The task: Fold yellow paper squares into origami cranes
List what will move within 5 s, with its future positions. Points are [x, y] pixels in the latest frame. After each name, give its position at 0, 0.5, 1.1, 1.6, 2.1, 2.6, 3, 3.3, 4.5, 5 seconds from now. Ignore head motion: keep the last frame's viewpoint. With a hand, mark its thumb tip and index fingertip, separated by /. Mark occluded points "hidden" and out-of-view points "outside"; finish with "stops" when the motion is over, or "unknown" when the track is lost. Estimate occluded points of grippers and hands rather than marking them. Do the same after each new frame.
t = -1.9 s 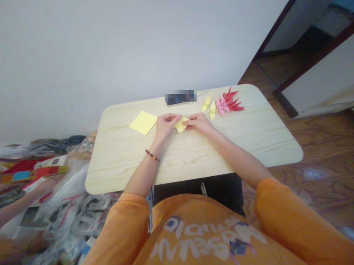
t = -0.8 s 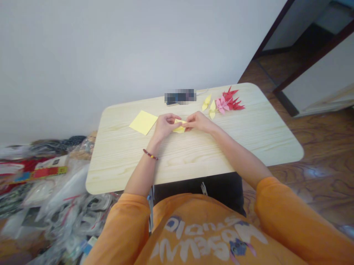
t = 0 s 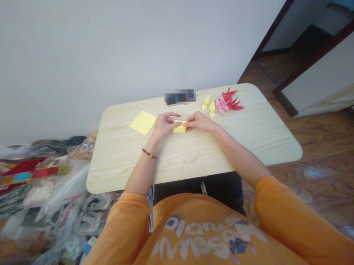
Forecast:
partly folded yellow paper: [180, 127] [174, 118] [183, 121] [183, 121] [185, 121] [185, 123] [185, 123] [185, 124] stops
left hand: [183, 124]/[181, 118] [172, 114]/[170, 111] [183, 124]/[184, 115] [183, 117]/[183, 118] [183, 117]/[184, 120] [185, 120]/[184, 120] [185, 120]/[184, 120] [186, 121]/[185, 121] [188, 122]/[185, 122] [187, 123]/[185, 121]
right hand: [181, 126]/[184, 128] [177, 119]/[182, 116] [185, 114]/[184, 114] [184, 114]/[186, 112] [185, 113]/[185, 112] [183, 113]/[184, 113] [183, 113]/[185, 113] [184, 113]/[185, 114] [181, 116]/[186, 118] [184, 115]/[184, 117]

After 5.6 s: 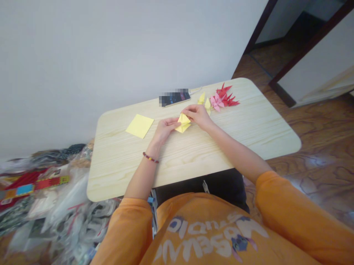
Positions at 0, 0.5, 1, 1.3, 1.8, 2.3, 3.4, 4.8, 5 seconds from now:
left hand: [183, 123]/[182, 119] [179, 120]/[175, 114] [177, 118]/[173, 114] [176, 117]/[173, 115] [175, 119]/[173, 114] [181, 119]/[179, 115] [181, 120]/[173, 121] stops
right hand: [179, 111]/[182, 114] [177, 116]/[180, 116] [180, 115]/[180, 115] [178, 117]/[177, 117] [178, 117]/[177, 116] [178, 117]/[181, 113] [178, 118]/[180, 112] [182, 114]/[183, 109] [183, 112]/[182, 110]

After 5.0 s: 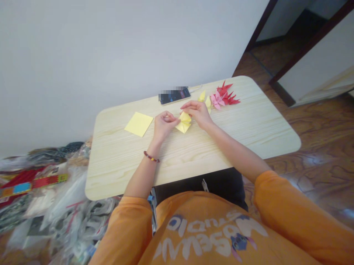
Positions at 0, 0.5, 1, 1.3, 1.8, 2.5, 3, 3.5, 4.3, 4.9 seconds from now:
partly folded yellow paper: [184, 122] [184, 123] [182, 124] [183, 124] [183, 118] [176, 116] [176, 119] [174, 116] [177, 117] [178, 119]
left hand: [182, 121]/[174, 120] [182, 119]/[178, 118] [182, 117]/[180, 120] [183, 118]/[180, 119] [180, 119]/[178, 116] [175, 114]/[171, 113] [179, 115]/[172, 112] [178, 114]/[172, 111] [176, 113]/[173, 107] [178, 115]/[175, 107]
right hand: [182, 111]/[182, 108] [179, 113]/[181, 107] [180, 111]/[181, 107] [180, 111]/[182, 106] [182, 106]/[184, 104] [181, 112]/[181, 110] [180, 115]/[180, 112] [180, 113]/[181, 113] [179, 117]/[182, 114] [179, 118]/[183, 114]

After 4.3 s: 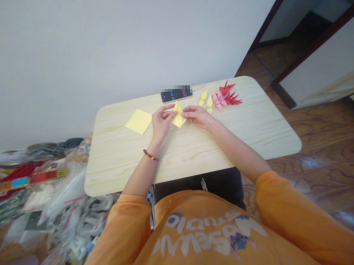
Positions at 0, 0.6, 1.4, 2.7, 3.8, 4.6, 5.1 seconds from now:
left hand: [178, 112]/[175, 106] [179, 113]/[176, 105] [178, 113]/[174, 107] [185, 120]/[179, 116] [184, 121]/[179, 122] [185, 121]/[178, 109] [182, 118]/[174, 103]

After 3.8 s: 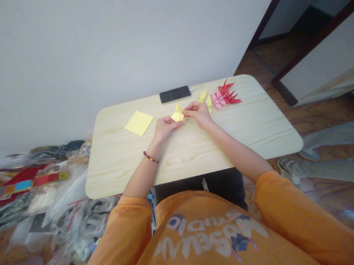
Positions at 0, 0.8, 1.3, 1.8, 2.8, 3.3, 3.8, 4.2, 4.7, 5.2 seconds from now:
partly folded yellow paper: [178, 114] [178, 114] [177, 119] [180, 124] [180, 128] [180, 128] [180, 128] [180, 128] [179, 126] [178, 122]
left hand: [184, 122]/[179, 123] [184, 122]/[178, 110] [181, 118]/[173, 104] unknown
right hand: [179, 112]/[186, 111] [180, 113]/[187, 111] [178, 117]/[182, 114] [178, 117]/[179, 115] [178, 116]/[184, 116] [178, 116]/[183, 117] [178, 109]/[185, 116] [176, 114]/[185, 118] [177, 114]/[185, 118] [178, 115]/[182, 117]

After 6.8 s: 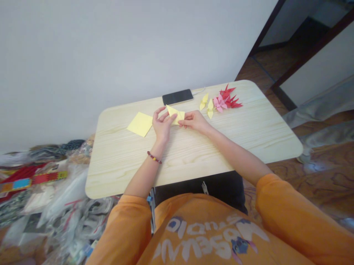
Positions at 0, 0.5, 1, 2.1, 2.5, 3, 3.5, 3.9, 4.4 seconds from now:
partly folded yellow paper: [176, 116] [177, 120] [178, 115] [179, 118] [179, 118] [181, 121] [184, 116] [181, 119] [179, 114]
left hand: [177, 114]/[165, 108] [180, 118]/[174, 112] [178, 120]/[174, 110] [175, 116]/[171, 114] [176, 116]/[172, 113] [179, 120]/[177, 118] [176, 125]/[177, 115] [181, 120]/[178, 114] [178, 118]/[174, 115]
right hand: [177, 123]/[179, 124] [179, 126]/[183, 126] [184, 115]/[187, 116] [187, 113]/[188, 115] [180, 114]/[183, 116] [181, 115]/[185, 116] [185, 110]/[189, 112] [181, 113]/[186, 115] [182, 112]/[184, 114]

